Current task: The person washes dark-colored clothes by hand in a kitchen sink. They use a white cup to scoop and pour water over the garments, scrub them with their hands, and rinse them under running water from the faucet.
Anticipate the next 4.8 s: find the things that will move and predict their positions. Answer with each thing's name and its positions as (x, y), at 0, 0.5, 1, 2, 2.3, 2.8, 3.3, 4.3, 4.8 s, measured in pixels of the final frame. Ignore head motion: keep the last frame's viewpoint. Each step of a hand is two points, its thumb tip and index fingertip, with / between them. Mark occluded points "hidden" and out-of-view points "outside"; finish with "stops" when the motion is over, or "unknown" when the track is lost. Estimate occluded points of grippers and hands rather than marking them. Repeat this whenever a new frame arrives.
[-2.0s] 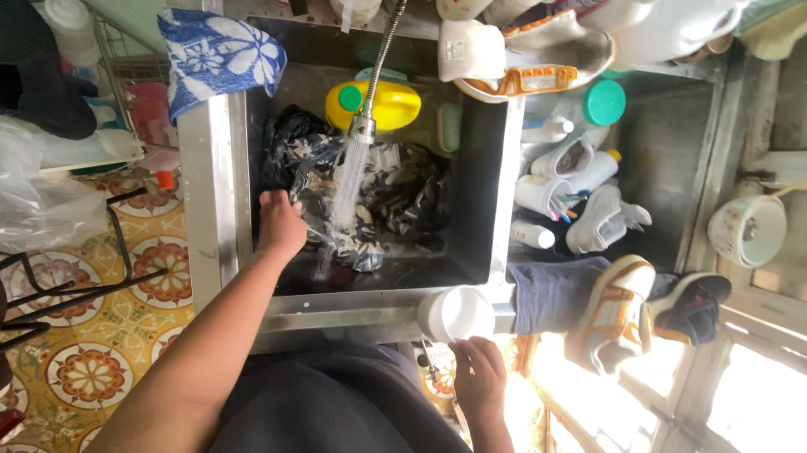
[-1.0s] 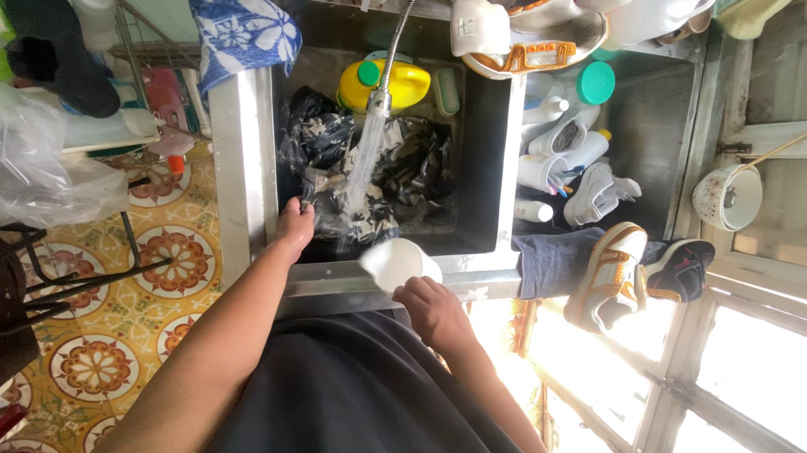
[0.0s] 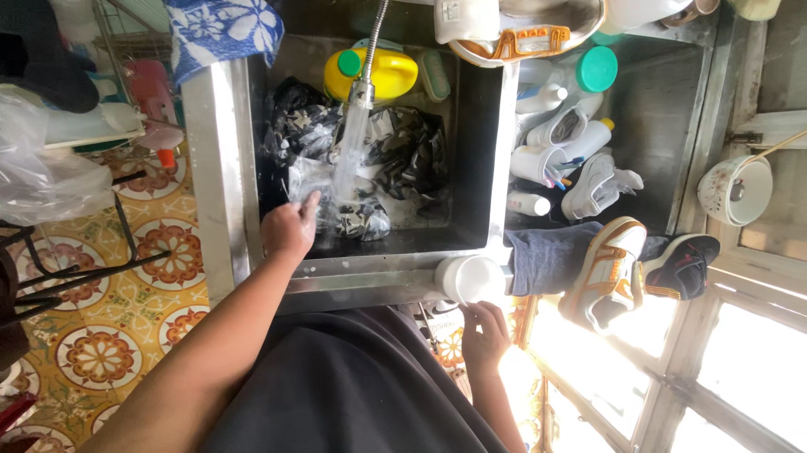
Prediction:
white plastic cup: (470, 279) (469, 276) (467, 269) (469, 268) (465, 269) (467, 269) (469, 271) (415, 240) (302, 262)
dark camouflage garment: (372, 176) (371, 175) (368, 163) (370, 161) (366, 159) (369, 162) stops
left hand: (318, 197)/(305, 212) (350, 238)/(356, 215) (363, 228)/(364, 192) (340, 202)/(335, 162) (328, 196)/(328, 155) (318, 158)/(302, 177) (318, 179)/(304, 181) (289, 246)/(272, 268) (316, 290)/(307, 234)
right hand: (464, 306)/(471, 307) (461, 304)/(467, 302) (462, 303)/(469, 299) (463, 303)/(468, 298) (461, 305)/(465, 300) (462, 302)/(466, 298) (459, 302)/(465, 297) (414, 275)/(414, 273) (325, 294)/(316, 285)

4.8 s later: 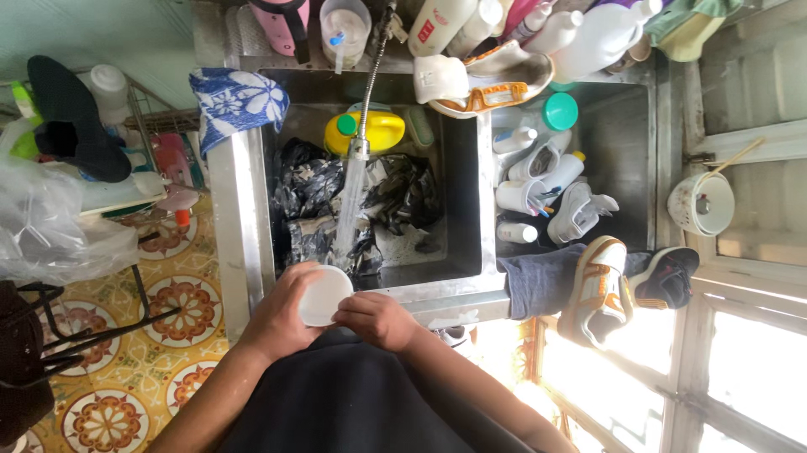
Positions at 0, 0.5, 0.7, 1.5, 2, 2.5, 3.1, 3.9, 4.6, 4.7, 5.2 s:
white plastic cup: (324, 296) (284, 278) (234, 241) (210, 192) (203, 186) stops
dark camouflage garment: (376, 208) (376, 208) (376, 208) (354, 232) (348, 231) (401, 196) (392, 192) (382, 190) (387, 201) (394, 203) (388, 213)
left hand: (336, 322)/(326, 272) (297, 303)/(266, 308) (267, 261)/(229, 274) (237, 226)/(151, 194) (251, 255)/(163, 243) (346, 251)/(345, 239) (305, 261)/(305, 254) (269, 266)/(271, 257) stops
right hand: (345, 325)/(337, 316) (326, 300)/(313, 293) (358, 247)/(355, 229) (376, 252)/(381, 212) (365, 222)/(386, 187) (440, 206)/(446, 199) (379, 234)/(398, 176) (387, 207)/(386, 167) (342, 182)/(372, 150) (352, 176)/(369, 149) (335, 209)/(345, 187)

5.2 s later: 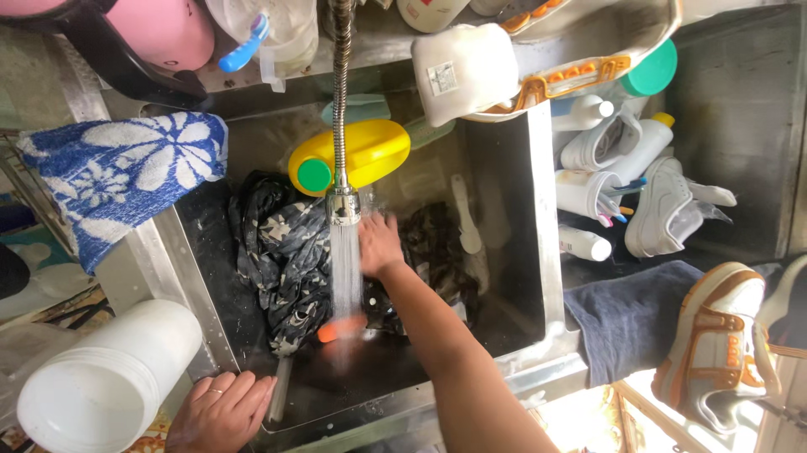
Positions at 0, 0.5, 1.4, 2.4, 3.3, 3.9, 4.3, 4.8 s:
white plastic cup: (108, 377) (108, 377) (108, 377) (108, 377) (108, 377) (108, 377) (108, 377) (132, 371)
dark camouflage garment: (416, 258) (410, 245) (404, 238) (415, 235) (427, 267) (458, 265) (437, 246) (437, 246)
left hand: (267, 388)/(267, 375) (267, 390)/(271, 374) (270, 376)/(272, 364) (272, 369)/(268, 365) (282, 367)/(273, 372) (281, 366)/(275, 369) (282, 368)/(277, 371) (291, 385)/(289, 382)
right hand: (349, 253)/(359, 220) (364, 240)/(368, 193) (394, 218)/(418, 188) (381, 233)/(402, 200) (435, 287)/(439, 262) (516, 258)/(508, 252) (433, 291)/(453, 269) (169, 415)/(143, 399)

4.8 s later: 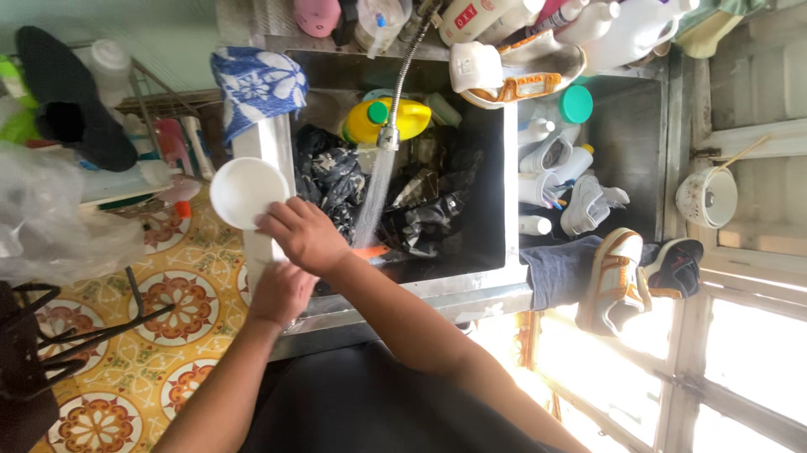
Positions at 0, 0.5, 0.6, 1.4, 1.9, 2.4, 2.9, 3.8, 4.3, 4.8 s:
white plastic cup: (250, 194) (396, 258) (415, 264) (456, 245) (450, 238) (445, 259) (452, 259) (390, 287) (396, 304) (345, 279)
grey-handled brush: (303, 279) (303, 279) (334, 272) (403, 210) (360, 251) hidden hidden hidden hidden hidden
left hand: (313, 275)/(311, 274) (318, 302)/(315, 300) (331, 282)/(329, 279) (397, 220)/(397, 205) (361, 251)/(356, 239) (384, 229)/(366, 225) (373, 237)/(365, 219) (279, 272)/(274, 277) (209, 318)/(213, 353) (229, 318)/(229, 341)
right hand: (263, 234)/(254, 214) (395, 291)/(406, 285) (411, 290)/(423, 284) (453, 261)/(466, 256) (447, 246)/(460, 242) (441, 266)/(452, 258) (446, 270)/(458, 267) (384, 291)/(392, 276) (384, 300)/(394, 287) (352, 253)/(361, 256)

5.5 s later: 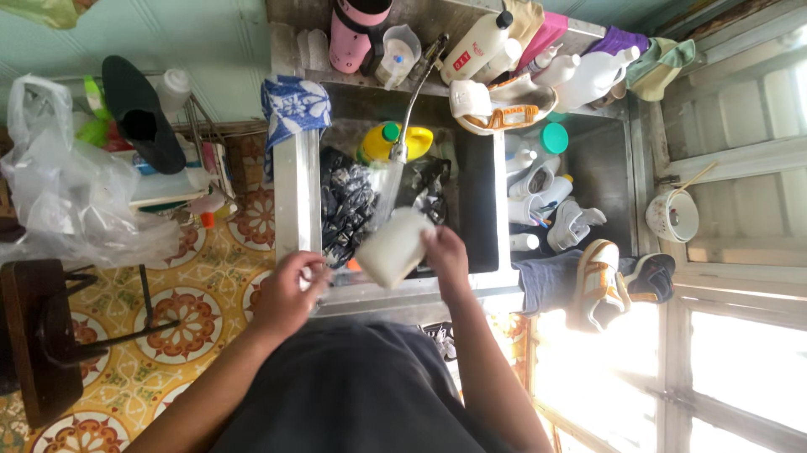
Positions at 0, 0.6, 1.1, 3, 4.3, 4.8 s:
white plastic cup: (395, 247) (394, 205) (380, 204) (378, 272) hidden (322, 292)
small white bottle: (525, 242) (525, 242) (525, 242) (525, 242) (559, 224) (544, 249)
left hand: (331, 275)/(322, 260) (382, 256)/(366, 210) (396, 228)/(356, 191) (397, 282)/(341, 249) unknown
right hand: (423, 229)/(421, 239) (388, 223)/(392, 217) (430, 141)/(429, 135) (504, 219)/(506, 211) (560, 212)/(566, 234) (555, 250)/(556, 244)

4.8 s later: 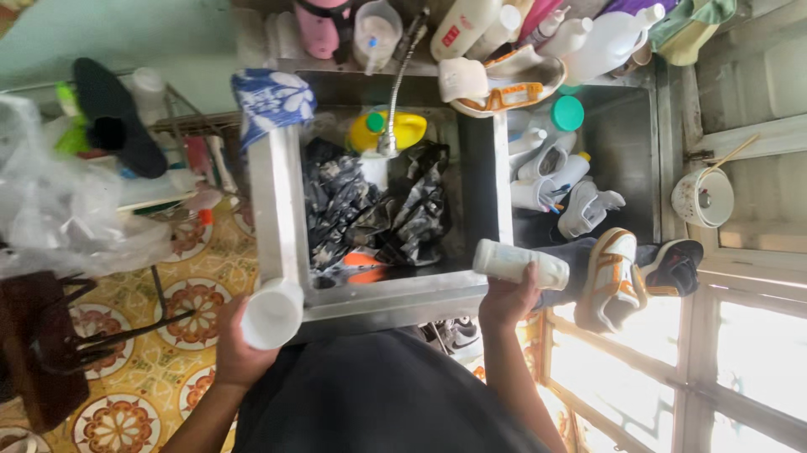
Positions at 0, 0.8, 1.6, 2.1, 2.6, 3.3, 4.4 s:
white plastic cup: (272, 315) (188, 375) (213, 348) stops
small white bottle: (521, 264) (289, 375) (280, 320) (270, 318) (265, 324) (272, 318) (283, 321)
left hand: (282, 331)/(245, 299) (258, 404)/(256, 373) (205, 328)/(198, 306) (204, 338)/(202, 320) (204, 337)/(199, 318) (208, 338)/(203, 317) (205, 341)/(202, 325)
right hand: (532, 268)/(537, 258) (276, 387)/(295, 349) (287, 326)/(269, 303) (264, 322)/(260, 309) (258, 332)/(257, 319) (268, 329)/(264, 315) (274, 331)/(276, 321)

